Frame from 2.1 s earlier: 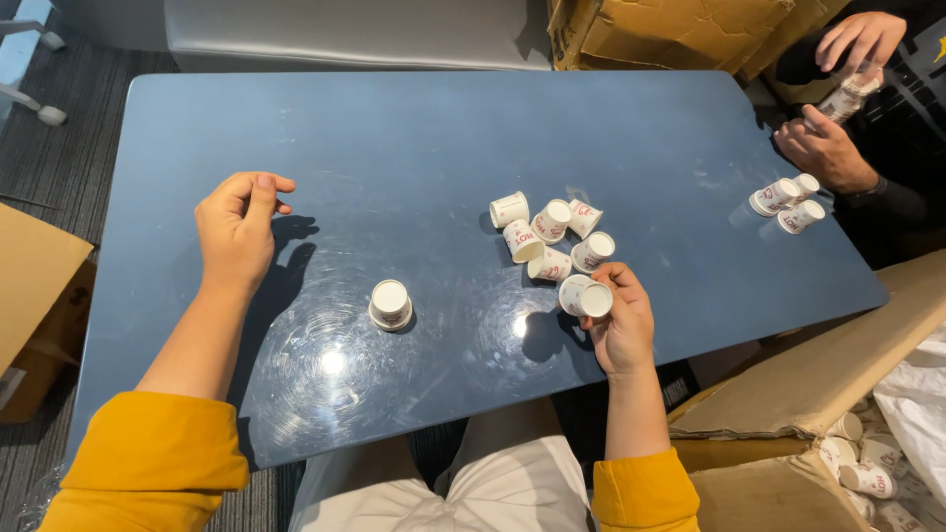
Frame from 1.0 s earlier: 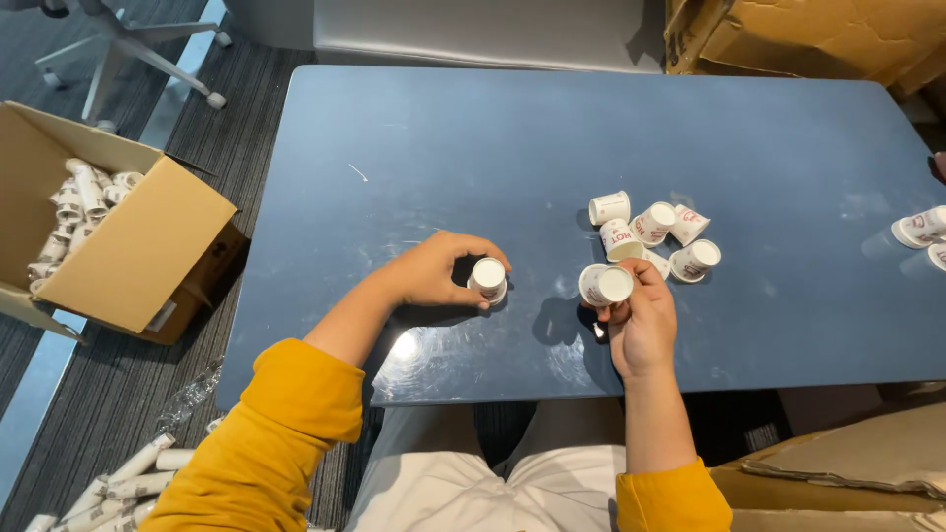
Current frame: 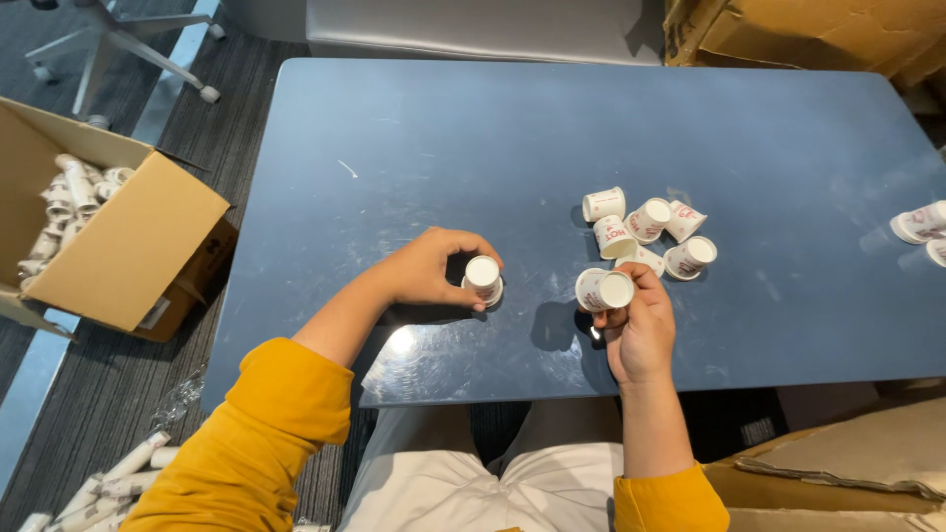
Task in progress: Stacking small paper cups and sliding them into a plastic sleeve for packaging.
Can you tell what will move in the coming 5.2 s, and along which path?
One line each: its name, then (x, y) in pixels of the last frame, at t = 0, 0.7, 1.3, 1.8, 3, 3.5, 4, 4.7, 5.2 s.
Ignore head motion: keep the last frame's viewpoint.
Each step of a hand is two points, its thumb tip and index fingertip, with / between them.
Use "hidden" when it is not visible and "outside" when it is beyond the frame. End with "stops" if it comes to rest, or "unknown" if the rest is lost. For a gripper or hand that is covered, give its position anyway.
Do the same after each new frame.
stack of white paper cups: (482, 281) (482, 301) stops
white paper cup with red print: (605, 290) (527, 259) (505, 258) (490, 276) (482, 290) (483, 288) (483, 288) (483, 288) hidden
white paper cup with red print: (645, 260) (645, 260) (645, 260) (645, 260) (645, 260) (645, 260) (656, 280) (522, 251) (500, 250)
left hand: (483, 310)/(499, 270) (499, 277)/(512, 218) (498, 281)/(504, 235) (485, 275)/(488, 255) (476, 294)/(481, 276) (477, 235)/(477, 224) (469, 227)/(469, 227) (489, 247)/(497, 222) (483, 258)/(478, 244)
right hand: (622, 280)/(618, 274) (548, 243)/(539, 245) (517, 280)/(521, 245) (503, 289)/(506, 255) (495, 307)/(496, 270) (637, 274)/(673, 253) (631, 286)/(661, 266) (518, 275)/(540, 229) (516, 270)/(524, 241)

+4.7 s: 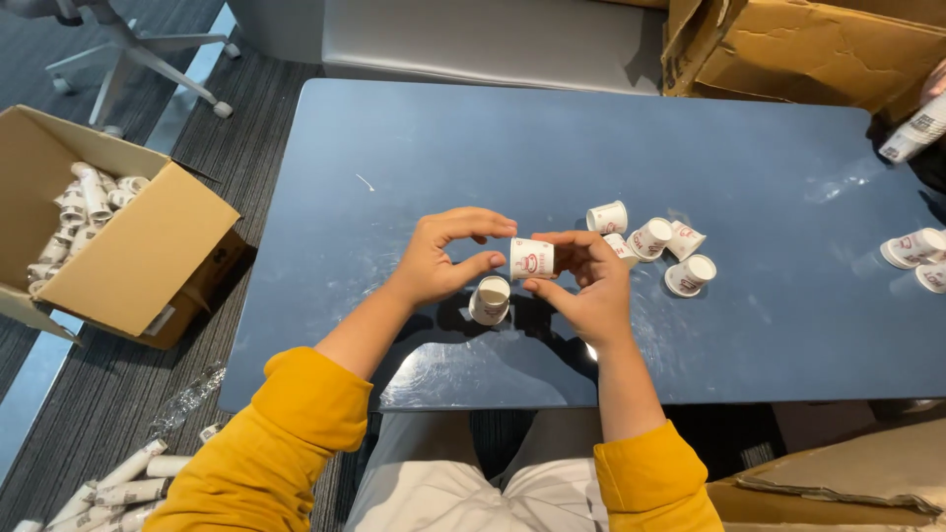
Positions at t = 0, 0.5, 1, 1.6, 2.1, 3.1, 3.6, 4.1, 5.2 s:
white paper cup with red print: (532, 259) (516, 258) (499, 286) (496, 296) (502, 304) (489, 297) stops
left hand: (500, 256)/(508, 232) (494, 266)/(490, 253) (486, 291)/(501, 259) (484, 310)/(485, 286) (483, 320)/(489, 294) (439, 204)/(446, 187) (437, 208)/(447, 192) (440, 208)/(450, 194) (437, 195)/(451, 189)
right hand: (528, 284)/(549, 239) (526, 278)/(534, 250) (515, 294)/(512, 268) (514, 308)/(507, 288) (519, 317)/(515, 292) (624, 292)/(735, 248) (667, 279)/(693, 261) (694, 288)/(776, 254) (619, 277)/(628, 264)

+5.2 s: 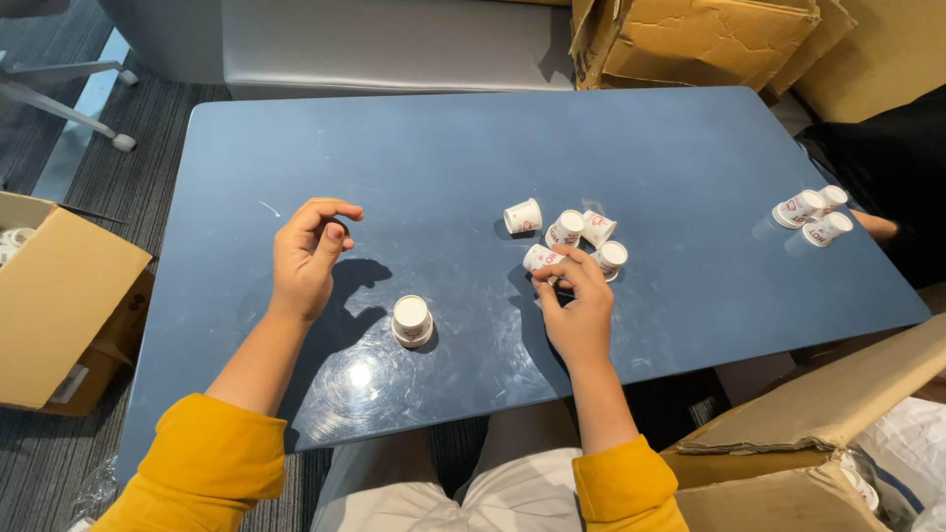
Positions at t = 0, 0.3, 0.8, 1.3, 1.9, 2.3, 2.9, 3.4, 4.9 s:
white paper cup with red print: (544, 262) (543, 268) (551, 266) (562, 269) (523, 301) (486, 332) (542, 338) (501, 339) (446, 294)
left hand: (341, 221)/(357, 213) (338, 221)/(355, 215) (338, 224)/(354, 219) (406, 333)/(423, 297) (412, 357)/(433, 314) (424, 338)/(431, 297) (431, 339)/(437, 297) (430, 344)/(444, 305) (436, 319)/(437, 285)
right hand: (535, 281)/(541, 268) (540, 280)/(567, 245) (562, 270)/(562, 249) (560, 282)/(568, 255) (501, 307)/(504, 286) (452, 348)/(467, 328) (508, 324)/(545, 280) (469, 343)/(479, 321) (459, 301)/(449, 265)

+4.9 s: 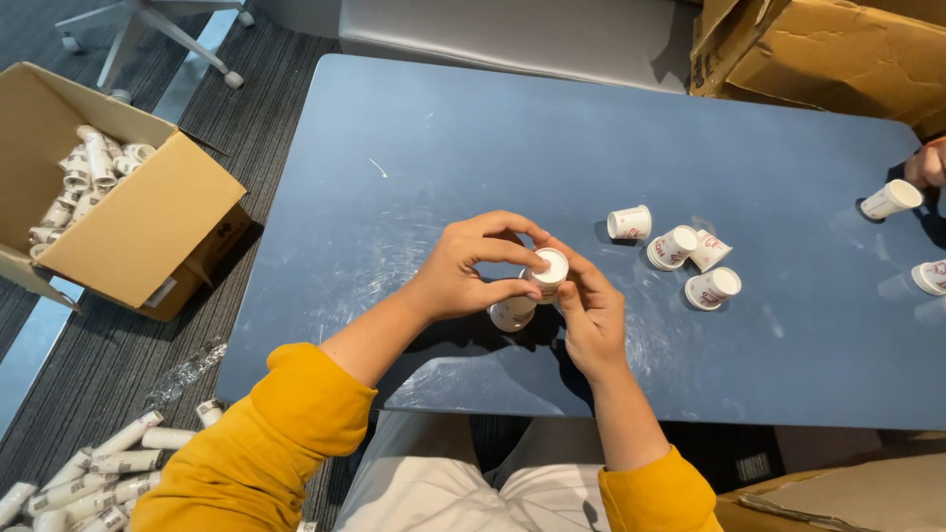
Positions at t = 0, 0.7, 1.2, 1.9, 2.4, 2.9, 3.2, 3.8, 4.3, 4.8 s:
white paper cup with red print: (544, 273) (518, 295) (507, 301) (509, 287) (509, 287) (509, 287) (509, 287) hidden hidden hidden
white paper cup with red print: (628, 223) (628, 223) (628, 223) (628, 223) (628, 208) (575, 225) (565, 237) (523, 281) (511, 298) (523, 293)
left hand: (535, 296)/(544, 262) (512, 311)/(510, 286) (500, 320)/(493, 294) (483, 212)/(490, 205) (484, 204)/(493, 205) (514, 266)/(519, 205) (526, 295)/(542, 202) (505, 283)/(524, 255) (491, 304)/(511, 286) (486, 306)/(516, 276)
right hand: (559, 283)/(551, 245) (533, 308)/(525, 277) (517, 320)/(510, 285) (622, 233)/(640, 216) (605, 235)/(623, 217) (590, 240)/(596, 215) (579, 253)/(571, 223) (527, 298)/(538, 260) (517, 322)/(524, 298) (545, 312)/(556, 285)

